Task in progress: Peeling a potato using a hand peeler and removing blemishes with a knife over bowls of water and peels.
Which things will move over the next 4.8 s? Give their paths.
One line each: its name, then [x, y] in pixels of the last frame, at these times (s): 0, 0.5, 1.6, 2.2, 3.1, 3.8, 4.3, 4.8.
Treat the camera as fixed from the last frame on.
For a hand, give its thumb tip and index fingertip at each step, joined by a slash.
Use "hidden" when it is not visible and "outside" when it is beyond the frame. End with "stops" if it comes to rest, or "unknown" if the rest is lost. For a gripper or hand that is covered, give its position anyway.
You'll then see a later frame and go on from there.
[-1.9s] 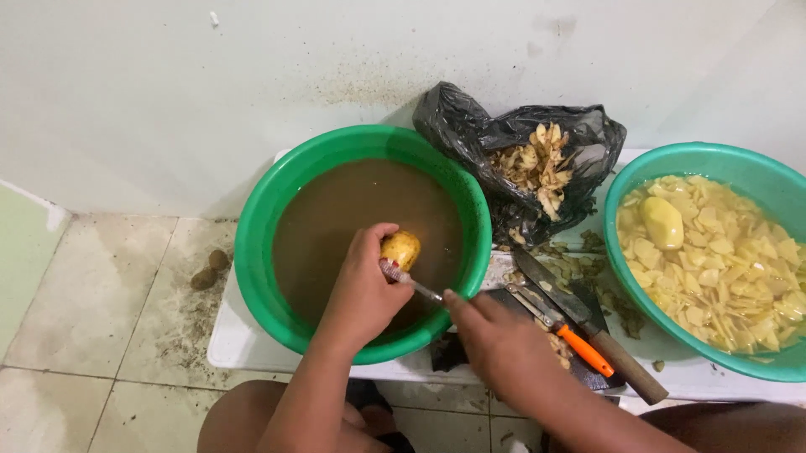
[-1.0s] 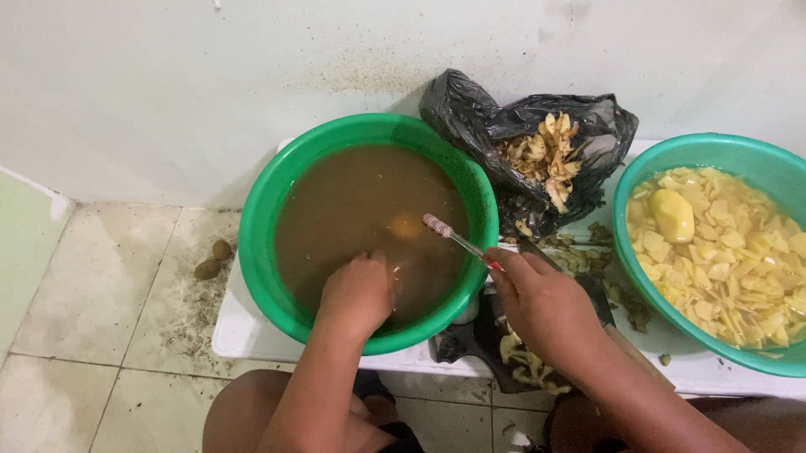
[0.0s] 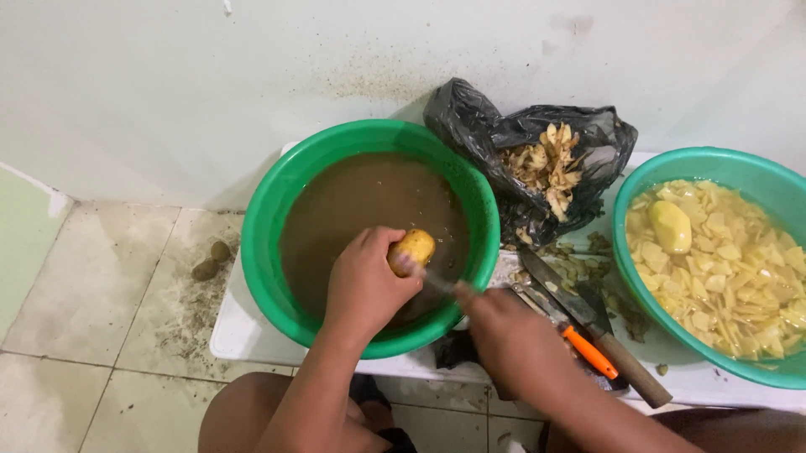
yellow unpeeled potato: [412, 252] [410, 253] [416, 256] [416, 239] [394, 245] [397, 245] [407, 251] [409, 247]
red and clear toothbrush: [445, 286] [468, 262] [455, 276] [455, 274] [479, 259] [480, 259] [487, 256] [452, 285]
left hand: [417, 275]/[401, 241] [419, 277]/[401, 241] [419, 282]/[402, 252] [425, 258]/[398, 240] [408, 261]/[383, 230] [408, 258]/[385, 232] [410, 271]/[407, 233] [418, 270]/[400, 234]
right hand: [485, 311]/[471, 277] [487, 299]/[482, 267] [486, 305]/[478, 275] [482, 295]/[477, 270] [519, 294]/[514, 272] [513, 273]/[497, 261] [524, 287]/[525, 270] [481, 312]/[474, 288]

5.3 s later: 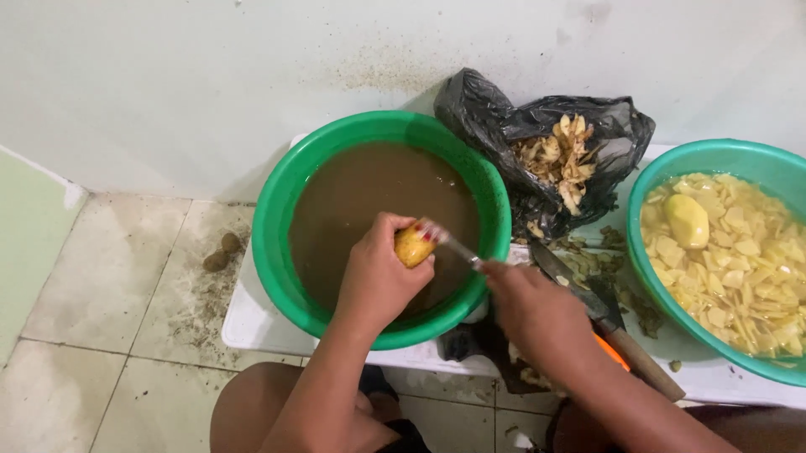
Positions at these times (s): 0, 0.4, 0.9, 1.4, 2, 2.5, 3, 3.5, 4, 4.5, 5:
yellow unpeeled potato: [413, 244] [416, 245] [413, 242] [415, 240] [415, 244] [411, 240] [423, 281] [422, 257] [424, 250] [436, 244] [427, 240]
red and clear toothbrush: [470, 258] [470, 263] [465, 267] [477, 252] [458, 271] [453, 275] [483, 245] [474, 259] [480, 254] [494, 247] [498, 240]
left hand: [426, 265]/[406, 228] [428, 263]/[405, 226] [426, 260]/[410, 218] [428, 262]/[411, 219] [423, 276]/[419, 220] [421, 267]/[416, 220] [421, 296]/[426, 270] [426, 284]/[407, 256] [425, 278]/[422, 239] [427, 247]/[431, 220] [426, 237]/[430, 218]
right hand: [489, 299]/[485, 276] [500, 291]/[498, 264] [486, 299]/[488, 274] [489, 295]/[487, 272] [480, 303]/[479, 280] [488, 296]/[482, 272] [501, 273]/[500, 250] [500, 280]/[500, 263] [504, 284]/[495, 266] [517, 266]/[514, 243] [521, 263]/[520, 242]

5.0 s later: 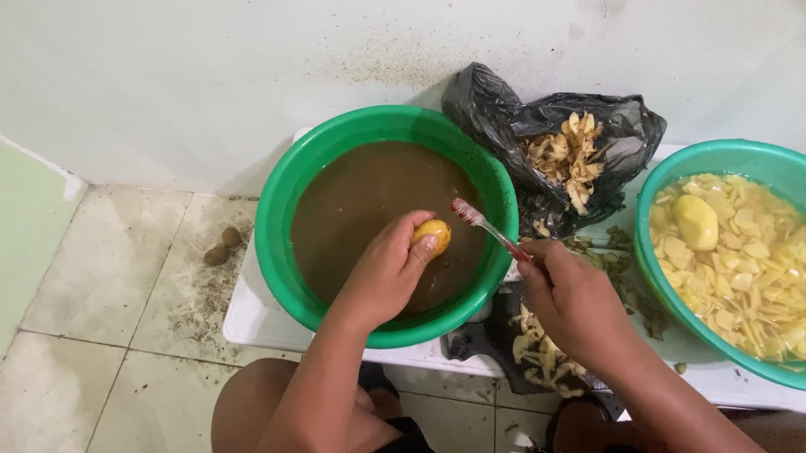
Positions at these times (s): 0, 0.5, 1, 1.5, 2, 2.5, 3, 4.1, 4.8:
yellow unpeeled potato: [429, 238] [418, 257] [423, 254] [421, 262] [427, 246] [419, 247] [406, 274] [419, 246] [416, 246]
red and clear toothbrush: [501, 238] [500, 238] [498, 242] [499, 240] [485, 255] [488, 251] [496, 246] [474, 261] [466, 261]
left hand: [428, 234]/[432, 215] [421, 260]/[416, 247] [420, 282]/[413, 254] [417, 277]/[416, 250] [434, 268]/[422, 234] [428, 260]/[421, 237] [412, 279]/[395, 264] [428, 266]/[421, 237] [427, 266]/[418, 242]
right hand: [525, 262]/[524, 241] [523, 260]/[523, 241] [525, 264]/[520, 243] [525, 264]/[523, 244] [504, 280]/[501, 262] [511, 274]/[507, 255] [522, 267]/[518, 247] [502, 303]/[489, 269] [494, 301]/[486, 269]

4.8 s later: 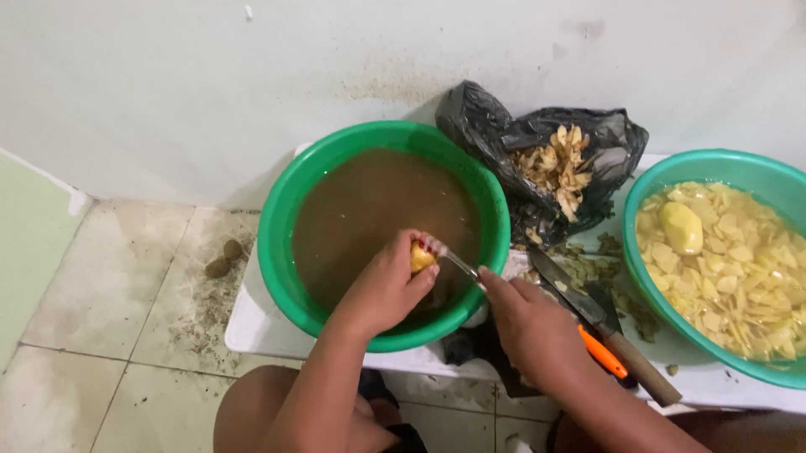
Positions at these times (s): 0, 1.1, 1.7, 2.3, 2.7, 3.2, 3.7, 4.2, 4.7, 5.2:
red and clear toothbrush: [467, 271] [453, 285] [472, 261] [476, 267] [466, 275] [482, 260] [455, 283] [467, 268] [464, 284] [475, 261]
left hand: [431, 276]/[422, 253] [424, 285]/[416, 238] [430, 286]/[419, 239] [418, 279]/[416, 223] [418, 279]/[413, 223] [426, 276]/[422, 224] [428, 277]/[425, 222] [421, 271]/[412, 223] [422, 278]/[434, 231] [432, 269]/[406, 235]
right hand: [495, 308]/[487, 278] [483, 316]/[470, 282] [493, 304]/[489, 276] [503, 303]/[496, 271] [491, 304]/[484, 274] [503, 295]/[499, 261] [498, 314]/[476, 271] [492, 304]/[484, 272] [489, 310]/[483, 281] [496, 302]/[491, 270]

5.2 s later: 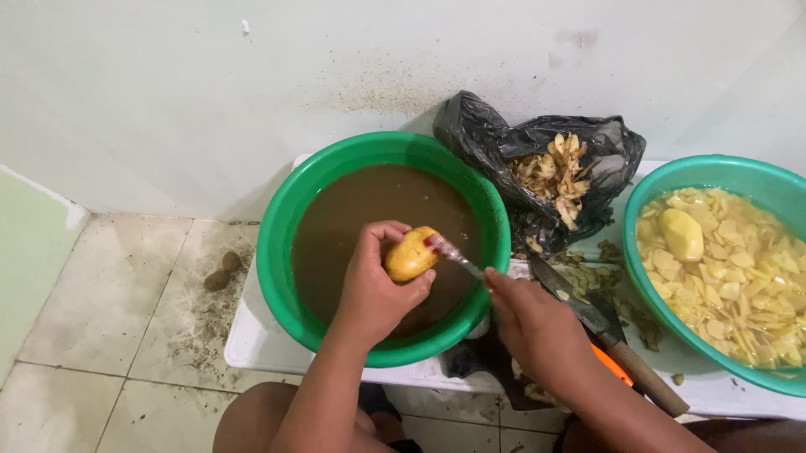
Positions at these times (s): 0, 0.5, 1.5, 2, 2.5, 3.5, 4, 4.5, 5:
yellow unpeeled potato: [412, 254] [419, 257] [427, 269] [435, 297] [424, 289] [425, 257] [430, 264] [430, 257] [421, 260]
red and clear toothbrush: [474, 269] [477, 266] [479, 263] [490, 260] [488, 260] [455, 299] [486, 262] [460, 296] [493, 262]
left hand: [430, 278]/[403, 244] [429, 280]/[416, 223] [428, 289]/[428, 242] [422, 316]/[436, 278] [412, 304]/[412, 288] [437, 290]/[424, 237] [435, 291]/[431, 238] [431, 289]/[428, 236] [411, 281]/[422, 225]
right hand: [494, 310]/[489, 277] [498, 302]/[495, 273] [497, 301]/[495, 272] [507, 289]/[504, 264] [507, 291]/[504, 263] [478, 329]/[472, 296] [507, 300]/[503, 271] [487, 325]/[482, 293] [516, 295]/[512, 269]

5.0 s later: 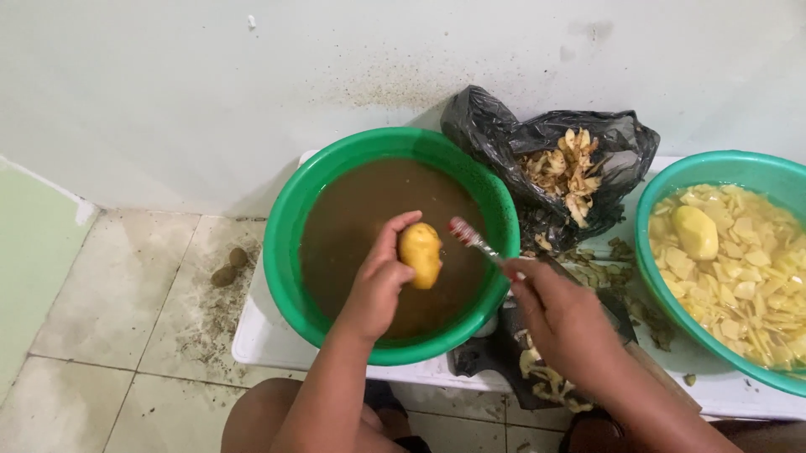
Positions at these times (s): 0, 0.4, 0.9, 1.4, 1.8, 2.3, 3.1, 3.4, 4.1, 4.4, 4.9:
yellow unpeeled potato: [421, 255] [418, 274] [424, 279] [420, 277] [417, 280] [409, 278] [406, 248] [420, 253] [426, 256] [426, 258] [421, 249]
red and clear toothbrush: [494, 257] [472, 275] [476, 263] [499, 247] [496, 249] [494, 251] [494, 253] [481, 264] [472, 271] [483, 262] [508, 242]
left hand: [411, 278]/[421, 220] [398, 248]/[428, 236] [405, 252]/[437, 251] [417, 287]/[435, 253] [417, 300]/[434, 268] [397, 261]/[417, 260] [416, 265]/[385, 241] [429, 275]/[409, 241] [436, 275]/[410, 213] [425, 280]/[416, 217] [434, 271]/[413, 231]
right hand: [518, 290]/[514, 263] [491, 309]/[489, 280] [494, 296]/[493, 268] [515, 279]/[512, 256] [514, 282]/[512, 258] [512, 284]/[508, 259] [513, 285]/[508, 260] [501, 300]/[496, 272] [502, 302]/[494, 271] [503, 302]/[498, 269] [522, 276]/[521, 251]

